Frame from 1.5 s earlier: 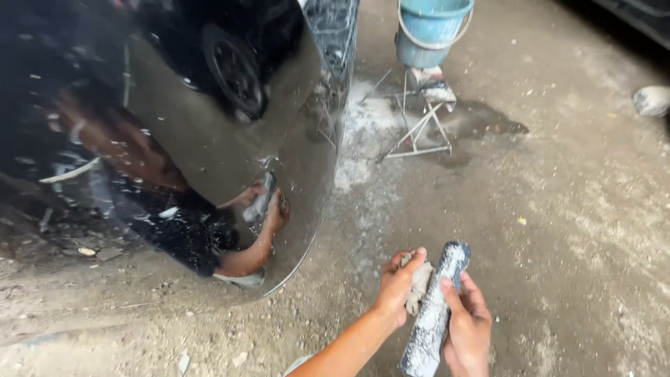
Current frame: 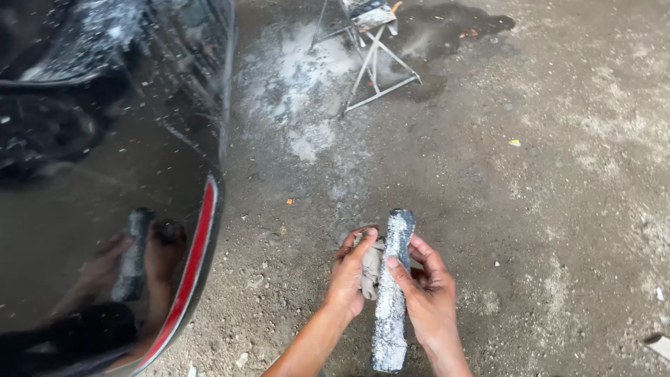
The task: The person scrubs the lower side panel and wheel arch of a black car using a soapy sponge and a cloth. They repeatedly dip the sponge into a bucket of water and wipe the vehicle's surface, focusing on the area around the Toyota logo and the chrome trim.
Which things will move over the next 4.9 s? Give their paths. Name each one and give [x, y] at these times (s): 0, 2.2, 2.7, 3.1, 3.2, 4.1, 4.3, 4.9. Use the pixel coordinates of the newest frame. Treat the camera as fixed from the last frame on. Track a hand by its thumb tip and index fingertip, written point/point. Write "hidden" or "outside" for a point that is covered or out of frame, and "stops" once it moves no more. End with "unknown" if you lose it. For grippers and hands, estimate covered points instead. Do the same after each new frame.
crumpled grey cloth: [371, 267] outside [304, 55] outside outside hidden hidden outside
long dark soapy sponge block: [394, 290] outside outside outside outside outside outside outside
left hand: [370, 232]/[375, 228] outside [330, 37]/[297, 53] outside outside outside outside outside
right hand: [390, 264]/[406, 238] outside unknown

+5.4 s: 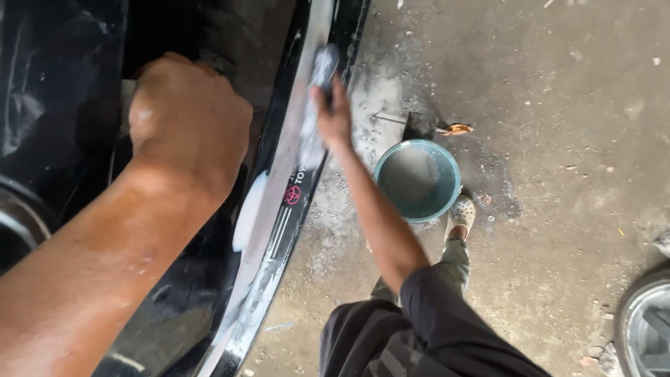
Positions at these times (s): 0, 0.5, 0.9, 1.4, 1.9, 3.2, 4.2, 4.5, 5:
crumpled grey cloth: [149, 108] [137, 84] [139, 84] [134, 85] [137, 105] [193, 123] [183, 173] [181, 157] [173, 132]
long dark soapy sponge block: [318, 105] [328, 96] [317, 110] [324, 98] [341, 88] [343, 98] [329, 78] [324, 71] [310, 123]
left hand: [207, 140]/[193, 127] [199, 138]/[195, 119] [213, 132]/[208, 125] [218, 122]/[210, 127] [213, 127]/[207, 131] [242, 124]/[237, 100] [209, 161]/[196, 133] [206, 148]/[205, 104] [194, 143]/[195, 99]
right hand: [315, 87]/[322, 78] [322, 93]/[328, 87] [312, 104]/[317, 98] [323, 82]/[329, 68] [342, 73]/[346, 65] [343, 80]/[354, 75] [312, 127]/[313, 122] [322, 61]/[324, 49] [306, 131]/[320, 113]

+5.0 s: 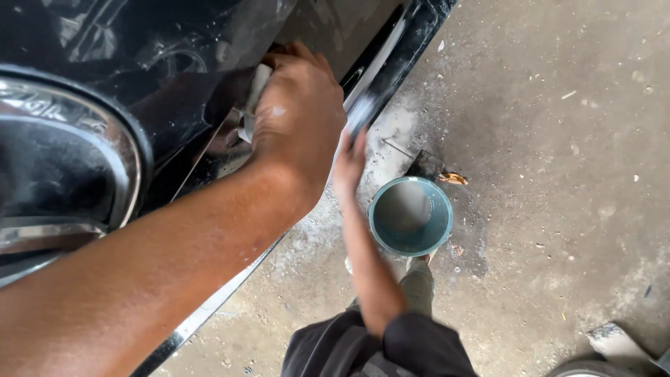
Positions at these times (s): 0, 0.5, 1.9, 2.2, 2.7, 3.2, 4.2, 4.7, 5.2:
crumpled grey cloth: [256, 101] [259, 91] [244, 99] [249, 104] [254, 102] [250, 92] [244, 88] stops
long dark soapy sponge block: [351, 126] [328, 169] [343, 126] [338, 148] [344, 138] [365, 112] [371, 105] [334, 154] [313, 188]
left hand: [274, 117]/[286, 75] [284, 111]/[298, 74] [281, 127]/[281, 106] [285, 131]/[288, 110] [279, 130]/[288, 111] [286, 129]/[292, 109] [289, 122]/[293, 104] [278, 140]/[281, 128] [272, 137]/[275, 127]
right hand: [346, 133]/[362, 119] [316, 166]/[336, 148] [339, 133]/[352, 120] [327, 156]/[335, 137] [344, 137]/[354, 125] [376, 92]/[371, 100] [375, 97]/[374, 93] [346, 137]/[351, 135] [325, 171]/[341, 164]

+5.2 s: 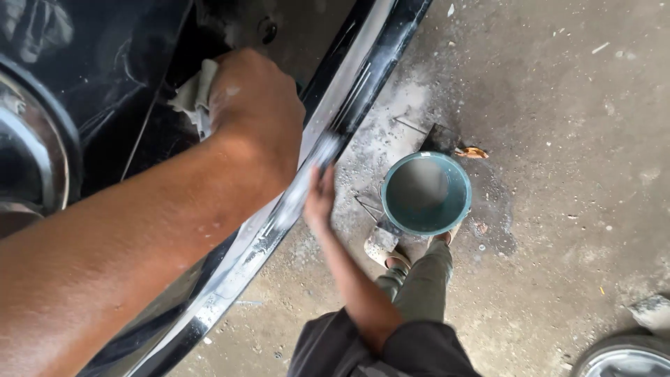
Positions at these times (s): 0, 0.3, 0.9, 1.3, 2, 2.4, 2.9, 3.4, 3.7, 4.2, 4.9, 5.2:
crumpled grey cloth: [199, 94] [200, 100] [207, 96] [207, 92] [200, 107] [207, 108] [234, 105] [221, 116] [213, 120] [210, 114] [222, 117] [203, 87]
long dark soapy sponge block: [307, 183] [358, 95] [337, 128] [336, 129] [346, 123] [337, 135] [358, 101] [357, 98] [341, 127] [354, 98] [362, 98] [367, 98]
left hand: [237, 142]/[242, 130] [264, 160]/[256, 134] [250, 145]/[251, 125] [259, 144]/[258, 130] [248, 141]/[253, 131] [247, 143]/[248, 130] [269, 145]/[275, 135] [250, 146]/[262, 128] [257, 156]/[261, 136] [255, 151]/[262, 135] [261, 152]/[263, 133] [256, 122]/[262, 96]
right hand: [317, 165]/[335, 157] [367, 76]/[362, 76] [333, 131]/[345, 122] [344, 118]/[357, 109] [355, 104]/[355, 99] [348, 115]/[346, 124] [364, 86]/[360, 85] [359, 88]/[354, 90] [344, 116]/[344, 114] [353, 91]/[354, 91] [318, 165]/[325, 148] [382, 78]/[376, 78]

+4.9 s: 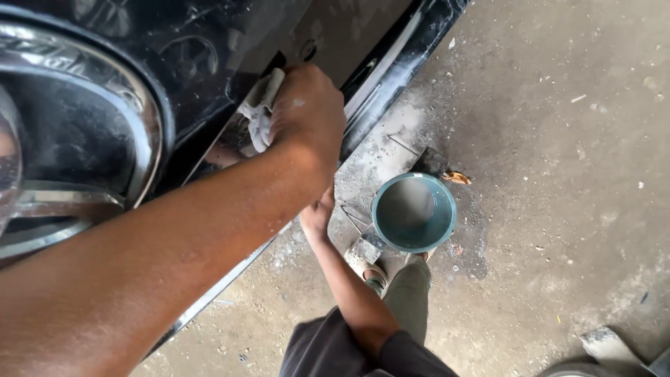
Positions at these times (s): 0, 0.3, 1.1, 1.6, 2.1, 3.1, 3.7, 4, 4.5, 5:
crumpled grey cloth: [262, 107] [252, 76] [380, 214] [387, 228] [355, 215] [344, 114] stops
long dark soapy sponge block: [379, 113] [383, 113] [459, 249] [478, 266] [440, 240] [355, 125] [295, 195] [329, 162] [300, 196] [293, 203]
left hand: [293, 146]/[296, 128] [295, 116]/[304, 93] [397, 228]/[390, 199] [390, 227]/[389, 214] [346, 208]/[367, 186] [342, 138]/[357, 116] [340, 137]/[347, 124] [348, 140]/[355, 128] stops
right hand: [328, 170]/[337, 155] [401, 97]/[395, 97] [480, 222]/[448, 209] [492, 237]/[466, 236] [453, 213]/[430, 213] [349, 126]/[350, 126] [301, 180]/[320, 166] [331, 157]/[347, 142] [310, 178]/[330, 162] [307, 182]/[324, 166]

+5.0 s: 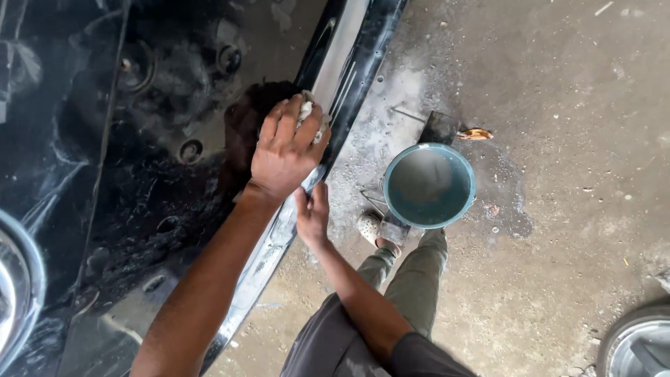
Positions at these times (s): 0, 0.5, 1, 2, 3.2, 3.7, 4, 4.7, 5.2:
long dark soapy sponge block: [298, 205] [316, 172] [327, 140] [351, 90] [324, 156] [339, 119] [307, 192] [340, 119] [331, 136]
right hand: [306, 182]/[320, 160] [315, 161]/[328, 143] [329, 126]/[333, 120] [347, 88]/[344, 92] [326, 137]/[336, 121] [339, 107]/[342, 109] [306, 183]/[311, 180] [338, 108]/[339, 107] [336, 124]/[345, 110]

